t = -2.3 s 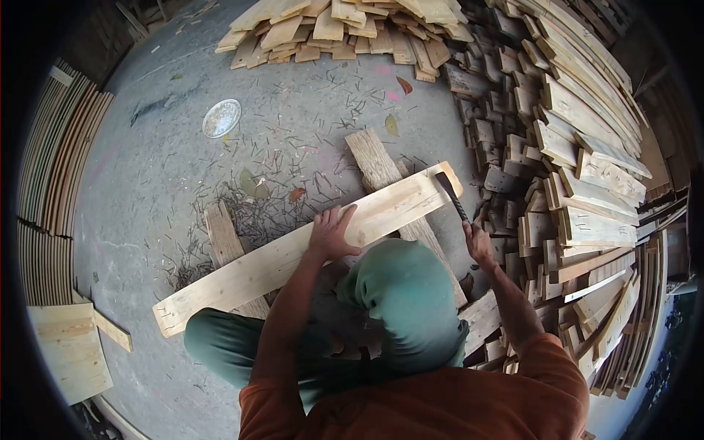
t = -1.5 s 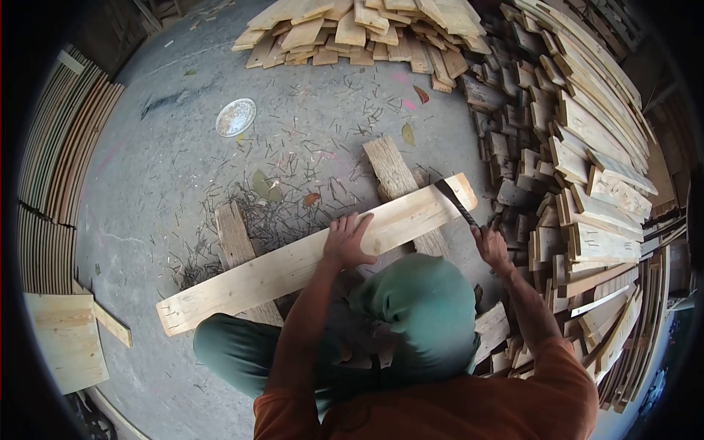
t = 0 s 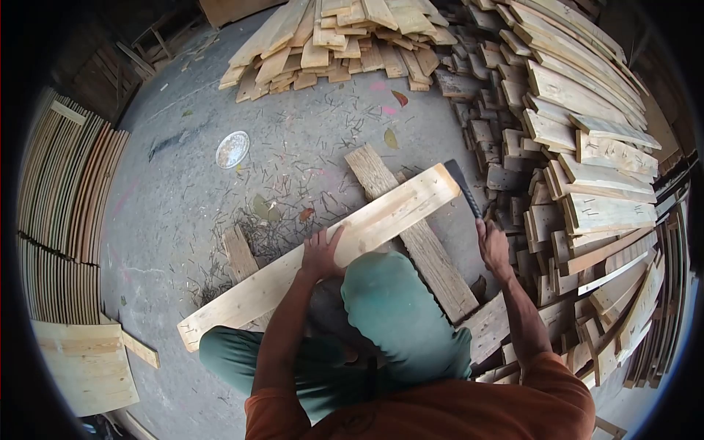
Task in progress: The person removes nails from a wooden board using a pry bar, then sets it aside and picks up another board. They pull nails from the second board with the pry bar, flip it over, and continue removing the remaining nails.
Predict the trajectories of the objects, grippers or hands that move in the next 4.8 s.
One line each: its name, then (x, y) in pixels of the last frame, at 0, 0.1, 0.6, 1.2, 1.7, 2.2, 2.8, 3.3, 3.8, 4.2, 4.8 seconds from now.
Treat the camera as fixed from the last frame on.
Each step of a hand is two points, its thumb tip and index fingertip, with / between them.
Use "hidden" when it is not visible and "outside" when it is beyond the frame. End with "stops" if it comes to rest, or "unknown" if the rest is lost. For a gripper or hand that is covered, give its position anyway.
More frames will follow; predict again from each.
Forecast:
long pale wooden board: (322, 252) (324, 254) (317, 236) (141, 120) (306, 236) (321, 240) (324, 244) (322, 246) (322, 245) (324, 247) (317, 250)
dark metal pry bar: (474, 206) (481, 188) (486, 239) (465, 220) (440, 245) (444, 244) (485, 197) (462, 211) (468, 209) (520, 187) (463, 211)
left hand: (348, 268)/(339, 225) (349, 269)/(340, 225) (331, 260)/(329, 212) unknown
right hand: (479, 219)/(486, 228) (480, 210)/(484, 222) (489, 254)/(487, 266) (466, 244)/(466, 256) (447, 257)/(457, 261) (454, 255)/(465, 261) (471, 210)/(473, 224) (469, 224)/(475, 234) (468, 218)/(477, 230) (500, 199)/(492, 210) (465, 225)/(469, 240)

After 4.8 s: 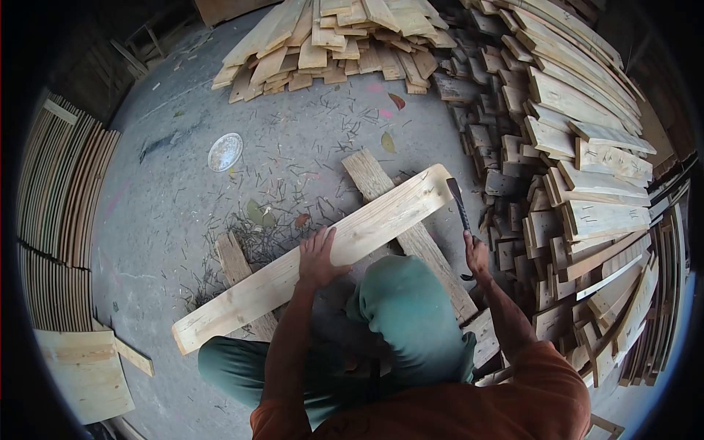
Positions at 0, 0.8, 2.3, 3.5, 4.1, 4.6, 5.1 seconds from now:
long pale wooden board: (316, 258) (315, 258) (336, 262) (332, 260) (329, 267) stops
dark metal pry bar: (463, 218) (455, 210) (525, 205) (400, 211) (452, 175) (450, 167) (421, 174)
left hand: (348, 267)/(331, 226) (347, 267)/(332, 228) (357, 278)/(356, 268) (370, 270)/(345, 237) (369, 269)/(344, 236) unknown
right hand: (466, 232)/(468, 246) (459, 224)/(466, 236) (528, 181)/(519, 204) (362, 236)/(363, 228) (463, 133)/(473, 151) (463, 121)/(468, 137) (408, 157)/(421, 175)

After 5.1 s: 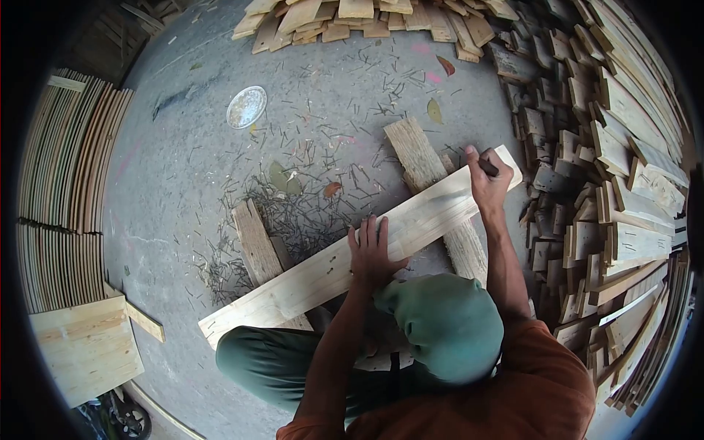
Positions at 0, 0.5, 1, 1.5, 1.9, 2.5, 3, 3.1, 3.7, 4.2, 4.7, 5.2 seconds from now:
long pale wooden board: (363, 253) (364, 252) (364, 254) (358, 259) (354, 256) (358, 255) (364, 251) (362, 254) (343, 267) (337, 270) (330, 270) (323, 275)
dark metal pry bar: (487, 168) (512, 163) (504, 148) (459, 184) (434, 209) (510, 206) (522, 191) (456, 223) (423, 219) (413, 225) (347, 251) (345, 252)
left hand: (405, 257)/(384, 219) (405, 258)/(383, 220) (405, 259)/(384, 220) (404, 260)/(382, 221) (403, 258)/(382, 221) (404, 260)/(380, 221) (405, 257)/(382, 219) (405, 258)/(382, 221) (395, 280)/(385, 256) (333, 302)/(293, 270) (338, 294)/(303, 259) (337, 294)/(301, 259)
right hand: (475, 145)/(487, 170) (534, 120)/(538, 141) (447, 145)/(460, 162) (415, 168)/(429, 180) (393, 225)/(400, 224) (527, 158)/(534, 182) (526, 166)/(526, 184) (416, 223)/(427, 227) (424, 179)/(431, 173) (416, 177)/(420, 193) (341, 219)/(352, 227) (347, 209)/(359, 220)

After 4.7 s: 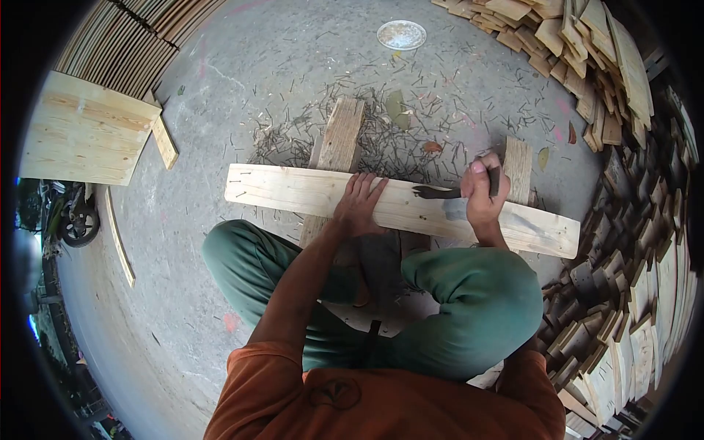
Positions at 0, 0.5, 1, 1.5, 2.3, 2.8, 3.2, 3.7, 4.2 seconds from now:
long pale wooden board: (398, 205) (389, 204) (393, 204) (386, 203) (383, 203) (380, 203) (381, 205) (378, 207) (364, 202)
dark metal pry bar: (460, 192) (457, 192) (488, 192) (459, 191) (470, 217) (454, 216) (486, 214) (505, 187) (462, 172)
right hand: (478, 164)/(478, 178) (491, 161)/(489, 176) (535, 163)/(530, 175) (502, 153)/(497, 170) (502, 183)/(503, 200) (485, 182)/(484, 201) (543, 189)/(535, 209) (549, 137)/(543, 153) (473, 86)/(495, 119)

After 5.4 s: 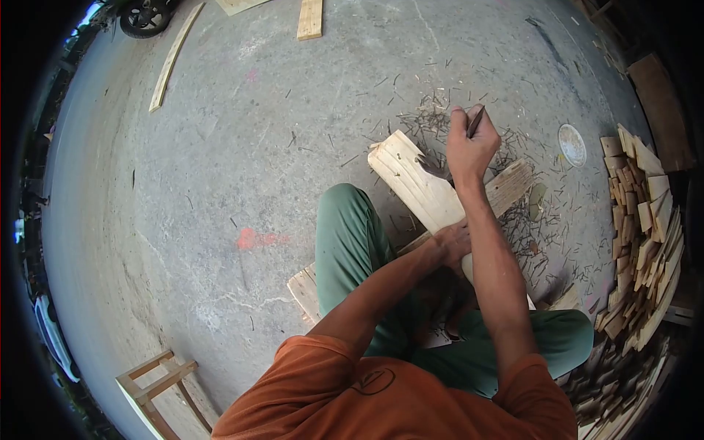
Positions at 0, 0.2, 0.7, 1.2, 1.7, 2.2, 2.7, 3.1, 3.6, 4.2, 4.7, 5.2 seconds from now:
long pale wooden board: (462, 233) (463, 234) (466, 234) (467, 234) (469, 233) (469, 230) (470, 235) (470, 237) (470, 235) (472, 234) (471, 240) (473, 258)
dark metal pry bar: (453, 159) (451, 160) (488, 176) (477, 199) (516, 170) (442, 157) (472, 196) (523, 129) (442, 184) (477, 185) (498, 184) (572, 208)
right hand: (456, 107)/(463, 127) (453, 108)/(462, 129) (542, 155)/(534, 168) (533, 203)/(526, 205) (545, 131)/(540, 144) (466, 114)/(466, 137) (526, 188)/(520, 193) (517, 116)/(524, 128) (453, 144)/(457, 164) (534, 170)/(529, 182) (552, 189)/(542, 197) (593, 163)/(591, 170)

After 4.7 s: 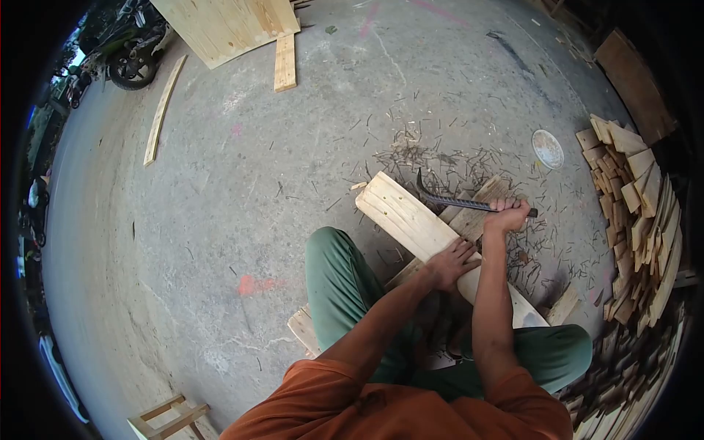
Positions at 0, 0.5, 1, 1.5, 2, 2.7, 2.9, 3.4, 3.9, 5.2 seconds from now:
long pale wooden board: (462, 262) (466, 278) (475, 289) (484, 288) (497, 295) (575, 228) (639, 190) (675, 251) stops
dark metal pry bar: (471, 205) (543, 212) (577, 362) (507, 411) hidden hidden hidden (505, 403) hidden outside
left hand: (458, 294)/(478, 260) (461, 298)/(485, 261) (485, 231)/(474, 209) (453, 195)/(445, 170) (392, 171)/(375, 176) (388, 216)/(387, 218) (535, 230)/(532, 230) (610, 347)/(600, 331) unknown
right hand: (524, 198)/(515, 208) (556, 164)/(556, 171) (576, 350)/(571, 357) (516, 392)/(518, 396) (543, 356)/(535, 349) (629, 310)/(624, 299) unknown

